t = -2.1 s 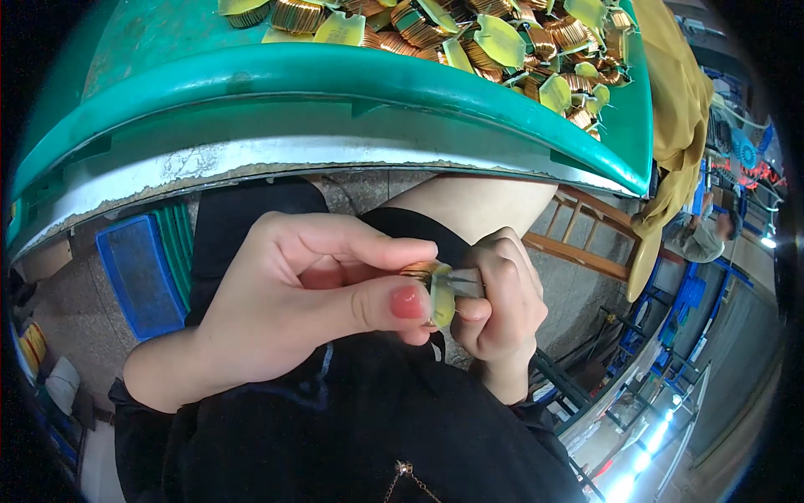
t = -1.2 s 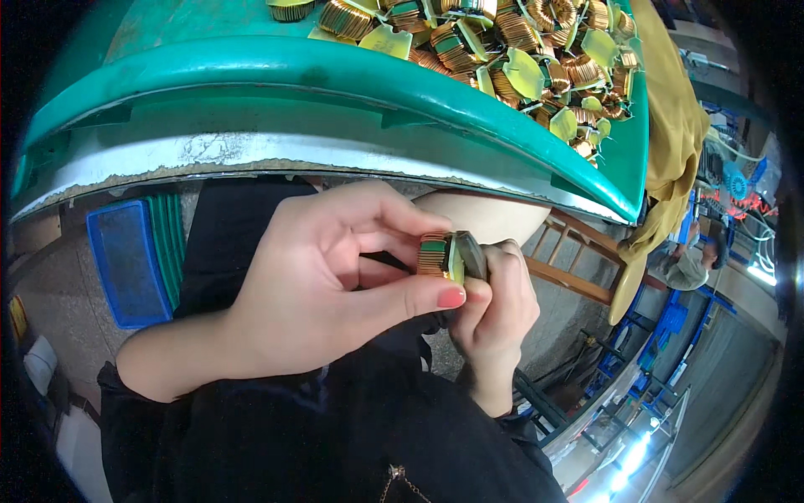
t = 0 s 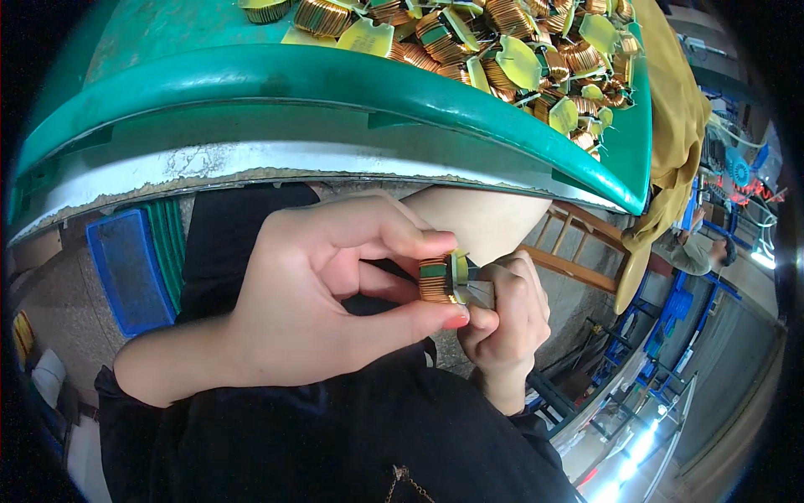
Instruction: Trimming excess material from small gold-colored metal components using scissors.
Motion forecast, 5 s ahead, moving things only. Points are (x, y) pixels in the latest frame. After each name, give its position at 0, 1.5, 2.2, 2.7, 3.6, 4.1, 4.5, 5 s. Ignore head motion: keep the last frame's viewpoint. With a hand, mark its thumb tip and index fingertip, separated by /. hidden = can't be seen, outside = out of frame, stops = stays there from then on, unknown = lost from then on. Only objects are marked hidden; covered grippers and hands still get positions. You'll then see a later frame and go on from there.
small metal snips: (480, 284) (480, 281) (478, 282) (478, 286) (475, 282) (499, 281) (485, 294) (516, 295)
copper coil with yellow base: (443, 279) (450, 299) (448, 298) (447, 299) (437, 292) (441, 293) (444, 314) (453, 309)
left hand: (427, 336)/(451, 246) (431, 269)/(446, 281) (433, 278)/(443, 291) (434, 276)/(440, 290) (427, 353)/(436, 259) (435, 353)/(440, 260) (434, 363)/(442, 300) (445, 360)/(447, 287)
right hand: (452, 304)/(471, 277) (485, 308)/(480, 326) (491, 303)/(483, 324) (476, 309)/(475, 304) (457, 298)/(473, 284) (467, 300)/(469, 282) (454, 302)/(472, 274) (480, 297)/(478, 273)

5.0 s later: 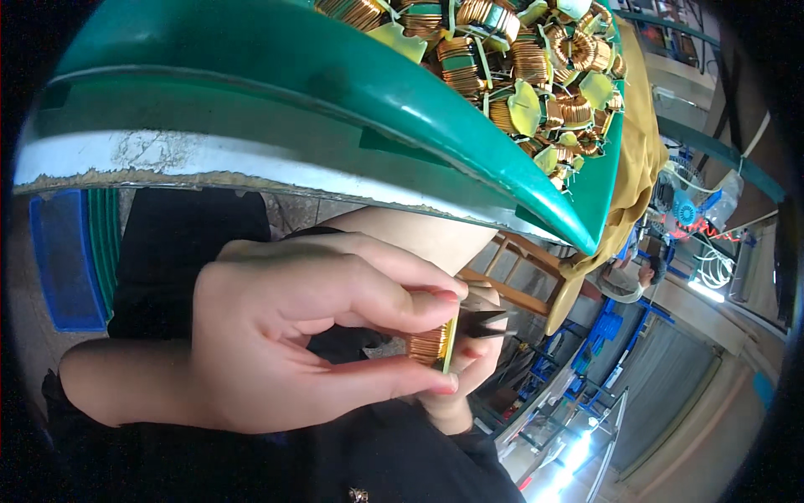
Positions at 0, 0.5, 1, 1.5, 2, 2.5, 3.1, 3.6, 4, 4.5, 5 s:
small metal snips: (479, 323) (461, 311) (472, 297) (476, 298) (461, 350) (460, 345) (474, 382) (481, 357) (486, 334) (477, 318) (475, 361)
copper coil with yellow base: (432, 341) (430, 336) (439, 321) (436, 313) (434, 317) (433, 327) (451, 361) (458, 375) (463, 386) (453, 364) (448, 334)
left hand: (416, 388)/(436, 323) (404, 379)/(430, 325) (418, 378)/(440, 309) (417, 369)/(432, 295) (418, 381)/(440, 300) (416, 369)/(440, 309) (441, 387)/(458, 347) (439, 396)/(456, 366) (441, 395)/(460, 370) (434, 385)/(450, 350) (431, 386)/(458, 323)
right hand: (445, 325)/(438, 298) (428, 324)/(440, 295) (441, 311)/(441, 282) (461, 321)/(438, 294) (441, 355)/(429, 311) (431, 353)/(435, 319) (425, 352)/(435, 328) (455, 381)/(437, 334) (451, 345)/(441, 295) (430, 333)/(436, 295) (452, 362)/(437, 315)

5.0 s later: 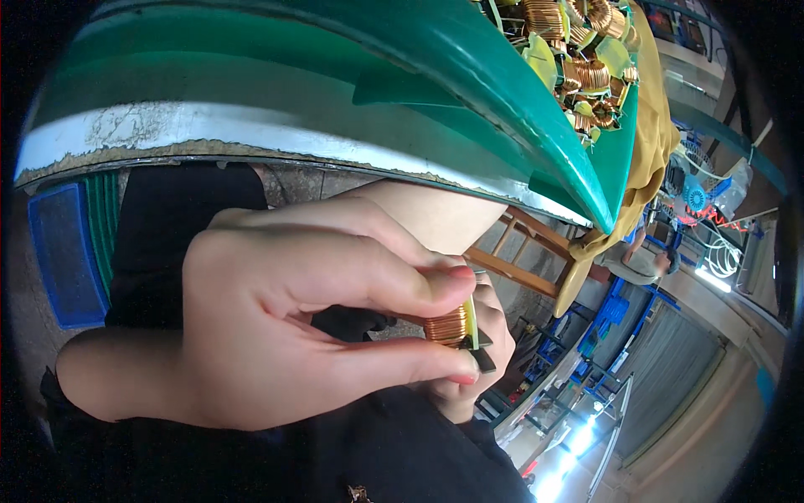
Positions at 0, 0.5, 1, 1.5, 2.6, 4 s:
small metal snips: (481, 351) (470, 350) (510, 330) (468, 292) (385, 216) (377, 208)
copper coil with yellow base: (451, 323) (441, 329) (434, 328) hidden hidden hidden
left hand: (432, 381)/(461, 312) (418, 372)/(441, 310) (421, 365)/(440, 313) unknown
right hand: (456, 352)/(439, 300) (445, 348)/(432, 302) (505, 344)/(455, 316) (479, 316)/(433, 291) (388, 241)/(376, 221) (383, 236)/(371, 214)

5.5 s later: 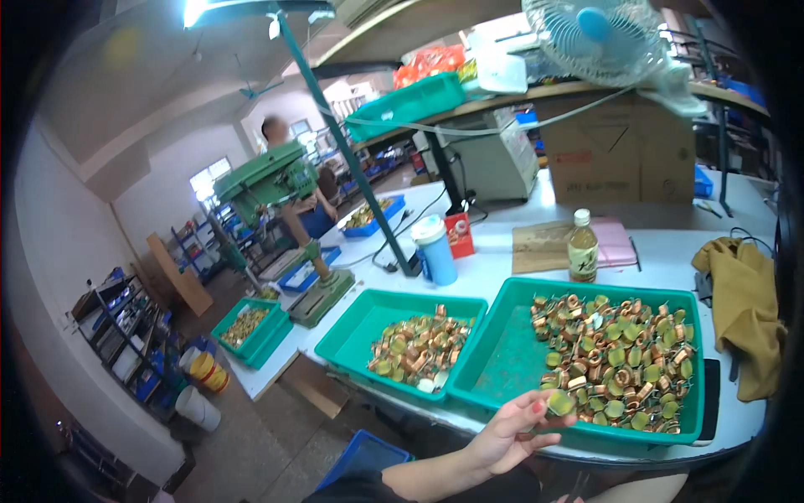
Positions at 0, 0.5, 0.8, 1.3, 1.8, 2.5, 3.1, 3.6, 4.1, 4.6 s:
small metal snips: (579, 485) hidden hidden hidden hidden (592, 497) (632, 499) (627, 496) stops
copper coil with yellow base: (560, 404) (512, 360) (497, 370) hidden hidden (546, 429) (595, 467) (604, 485) stops
left hand: (538, 413)/(555, 394) (492, 367)/(504, 353) (480, 362)/(492, 359) (517, 376)/(529, 369) (535, 401)/(547, 394) (531, 441)/(540, 428) (577, 498)/(595, 453) outside/(606, 469) stops
right hand: outside (572, 490)/(564, 485) (577, 492)/(567, 489) (588, 485)/(582, 487) (588, 476)/(580, 479) outside outside/(627, 495) outside/(627, 493) (612, 498)/(626, 491) (609, 496)/(626, 491)

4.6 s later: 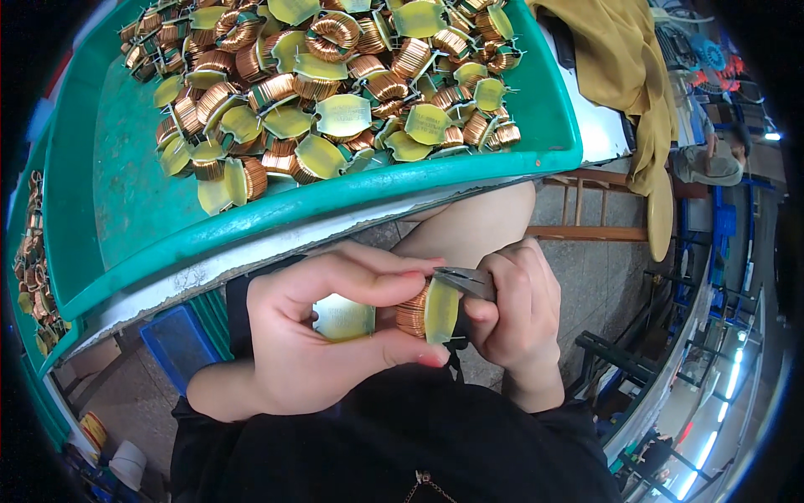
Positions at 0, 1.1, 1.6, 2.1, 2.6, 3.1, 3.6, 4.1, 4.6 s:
small metal snips: (470, 282) (492, 276) (472, 297) (477, 277) (495, 265) (488, 266) (486, 268) (496, 297) (496, 317)
copper coil with yellow base: (428, 311) (439, 303) (447, 317) (446, 296) (454, 277) (450, 281) (448, 285) (449, 293) (449, 319)
copper coil with yellow base: (343, 316) (360, 302) (367, 307) (376, 313) (384, 297) (380, 298) (381, 308) (376, 312) (379, 332)
left hand: (426, 362)/(415, 301) (407, 318)/(440, 261) (421, 329)/(452, 277) (455, 337)/(443, 266) (447, 316)/(440, 248) (446, 326)/(440, 256) (448, 329)/(438, 258) (452, 340)/(436, 251) (453, 356)/(444, 293)
right hand: (447, 295)/(472, 267) (469, 288)/(480, 259) (455, 306)/(472, 270) (456, 294)/(477, 271) (470, 278)/(484, 258) (467, 282)/(475, 258) (465, 284)/(479, 264) (482, 310)/(480, 279) (460, 332)/(480, 289)

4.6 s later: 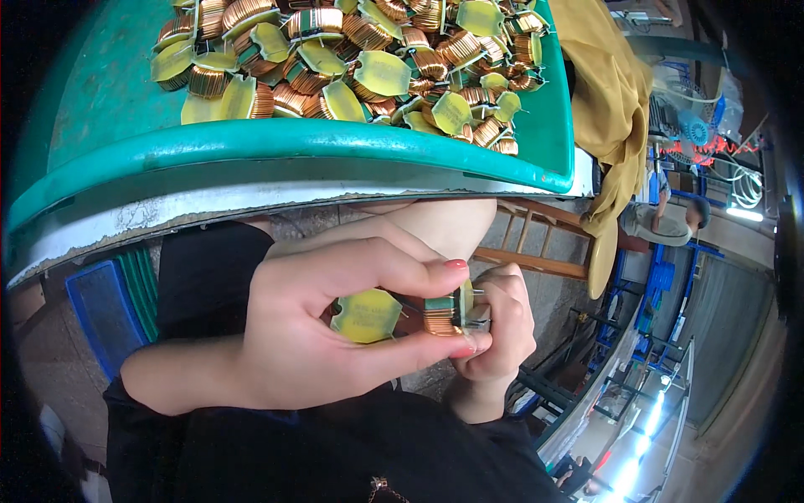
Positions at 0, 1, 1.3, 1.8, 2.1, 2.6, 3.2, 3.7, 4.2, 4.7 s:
small metal snips: (479, 317) (500, 283) (496, 291) (476, 279) (480, 273) (483, 270) (471, 263) (474, 267) (466, 253) (482, 267)
copper coil with yellow base: (447, 309) (458, 295) (461, 305) (447, 294) (449, 287) (448, 281) (443, 275) (447, 281) (435, 262) (449, 281)
copper coil with yellow base: (366, 316) (364, 302) (371, 311) (367, 303) (370, 298) (374, 293) (367, 290) (369, 289) (370, 274) (379, 285)
left hand: (437, 352)/(457, 280) (460, 317)/(484, 268) (453, 320)/(471, 291) (455, 313)/(459, 276) (444, 342)/(447, 257) (438, 329)/(437, 252) (428, 326)/(440, 255) (432, 331)/(443, 265) (427, 312)/(422, 248) (444, 332)/(442, 270)
right hand: (445, 327)/(461, 289) (482, 298)/(472, 272) (472, 299)/(470, 274) (456, 292)/(471, 279) (454, 285)/(473, 276) (455, 286)/(472, 276) (453, 281)/(468, 271) (457, 285)/(464, 271) (446, 276)/(459, 269) (463, 281)/(464, 270)

